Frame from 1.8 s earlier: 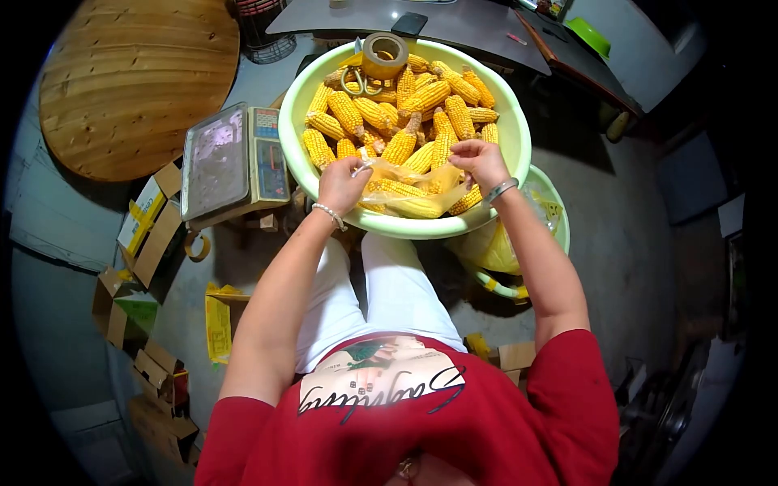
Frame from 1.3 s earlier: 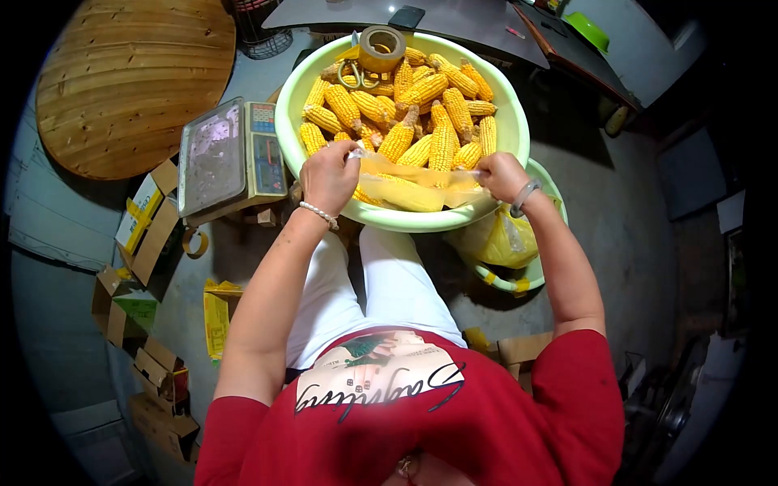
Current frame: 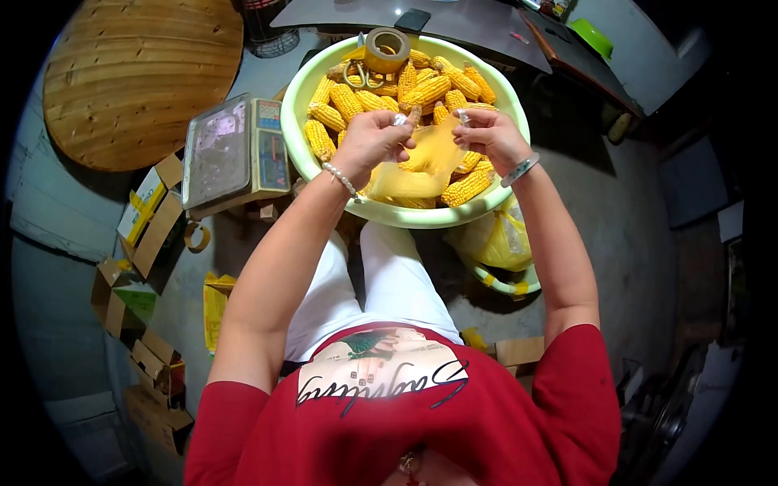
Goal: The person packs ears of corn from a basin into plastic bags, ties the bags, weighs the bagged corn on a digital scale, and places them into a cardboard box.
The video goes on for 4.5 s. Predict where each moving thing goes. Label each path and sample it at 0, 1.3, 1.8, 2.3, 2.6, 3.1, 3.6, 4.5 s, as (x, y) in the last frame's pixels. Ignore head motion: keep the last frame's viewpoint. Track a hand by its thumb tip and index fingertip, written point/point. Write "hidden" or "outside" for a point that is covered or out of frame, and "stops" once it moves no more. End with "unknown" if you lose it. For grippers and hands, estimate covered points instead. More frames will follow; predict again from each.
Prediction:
clear plastic bag with an ear of corn: (413, 176) (338, 136) (214, 151) (224, 144) (222, 147) (226, 150) (225, 152) (219, 154)
left hand: (412, 125)/(410, 131) (296, 50)/(313, 48) (181, 83)/(187, 82) (183, 107)/(182, 106) (191, 124)/(187, 122) (196, 174)/(197, 175) (188, 186)/(190, 187) (309, 249)/(313, 248)
right hand: (460, 129)/(455, 115) (450, 185)/(449, 182) stops

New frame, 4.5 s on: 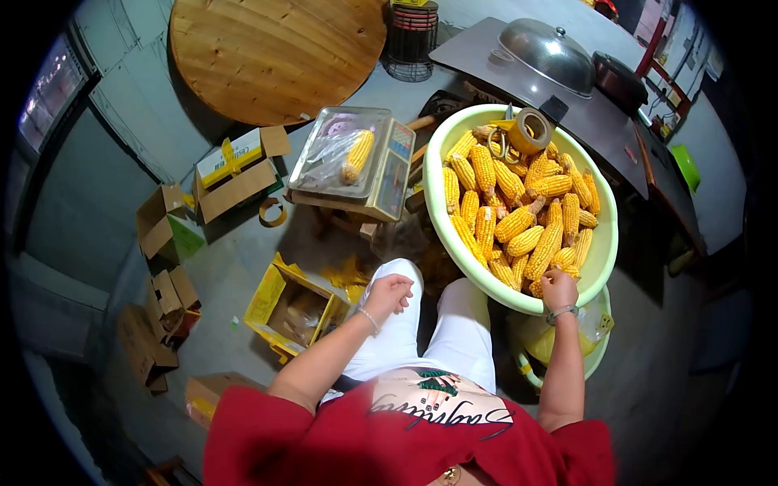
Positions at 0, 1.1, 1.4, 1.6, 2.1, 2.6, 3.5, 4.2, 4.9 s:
left hand: (409, 286)/(411, 285) (402, 284)/(407, 284) (401, 283)/(405, 283) (401, 283)/(406, 282) (362, 246)/(365, 244) (301, 175)/(300, 179) (320, 117)/(316, 123) (336, 104)/(330, 104) (365, 99)/(360, 109)

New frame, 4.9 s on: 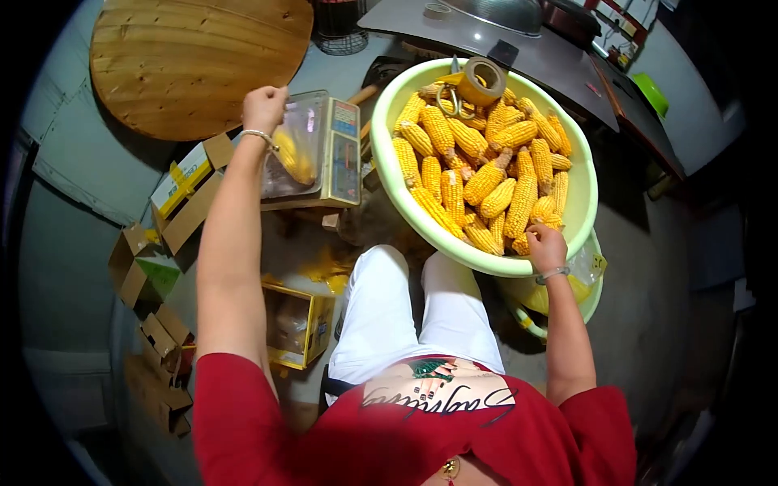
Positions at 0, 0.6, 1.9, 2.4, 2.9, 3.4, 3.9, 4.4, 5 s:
clear plastic bag with an ear of corn: (291, 153) (317, 122) (508, 214) (499, 224) (493, 236) (502, 242) stops
left hand: (290, 88)/(287, 100) (331, 30)/(332, 32) (513, 274)/(516, 267) (496, 191)/(493, 182) (530, 219)/(537, 215) (549, 226)/(555, 224) (525, 221)/(528, 213) (525, 239)/(526, 219) (512, 227)/(519, 220)
right hand: (530, 233)/(531, 232) (531, 233)/(532, 231) (497, 207)/(506, 167) (547, 190)/(531, 189) (508, 209)/(504, 210) (530, 242)/(526, 233) (537, 213)/(524, 230) (536, 216)/(523, 219) (523, 221)/(525, 218)

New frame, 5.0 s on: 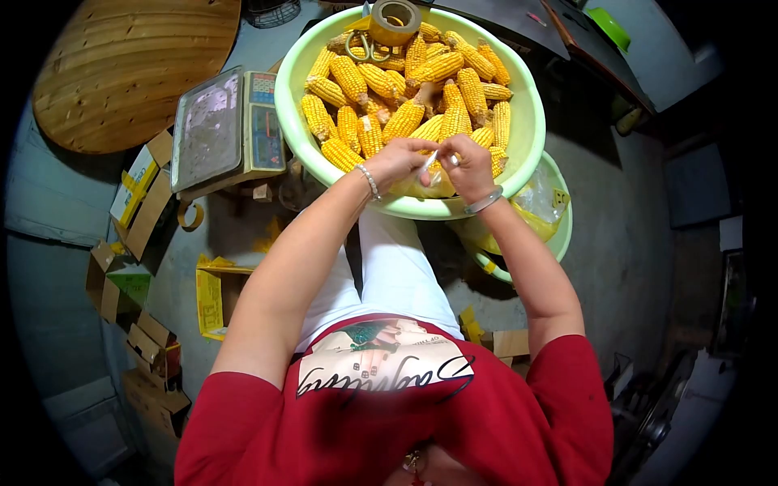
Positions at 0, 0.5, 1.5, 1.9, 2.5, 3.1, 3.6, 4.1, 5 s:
clear plastic bag with an ear of corn: (428, 182) (425, 179) (430, 181) (426, 181) (311, 159) (200, 282) (227, 306) (246, 312) (245, 304)
left hand: (429, 164)/(440, 155) (413, 154)/(408, 151) (442, 168)/(438, 161) (445, 159)/(443, 158) (298, 114)/(303, 113) (171, 265)/(170, 262) (205, 300)/(204, 300) (231, 306)/(228, 305) (264, 310)/(262, 313)
right hand: (442, 155)/(442, 151) (443, 164)/(440, 157) (444, 148)/(440, 147) (484, 140)/(474, 143) (485, 142)/(477, 143) (479, 144)/(473, 143) (477, 145)/(473, 143) (476, 147)/(472, 145) (470, 151)/(468, 150)

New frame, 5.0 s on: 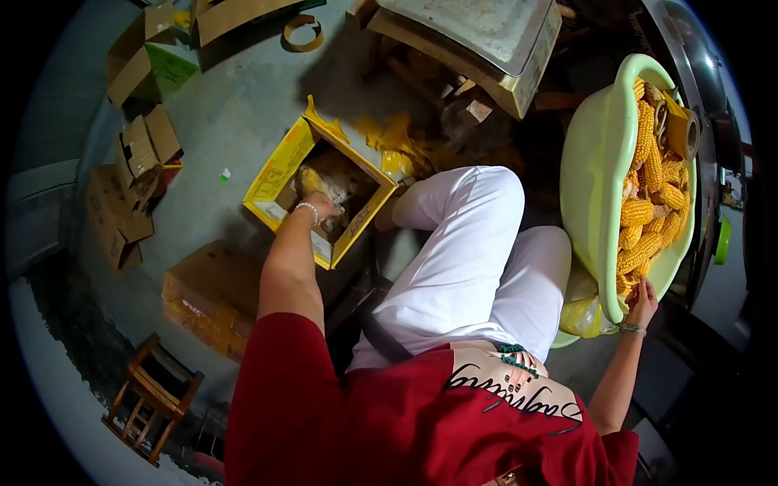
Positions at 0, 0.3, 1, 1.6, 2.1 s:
left hand: (340, 212)/(331, 212) (325, 202)/(315, 203) (328, 219)/(327, 213) (332, 230)/(329, 226) (335, 230)/(330, 228)

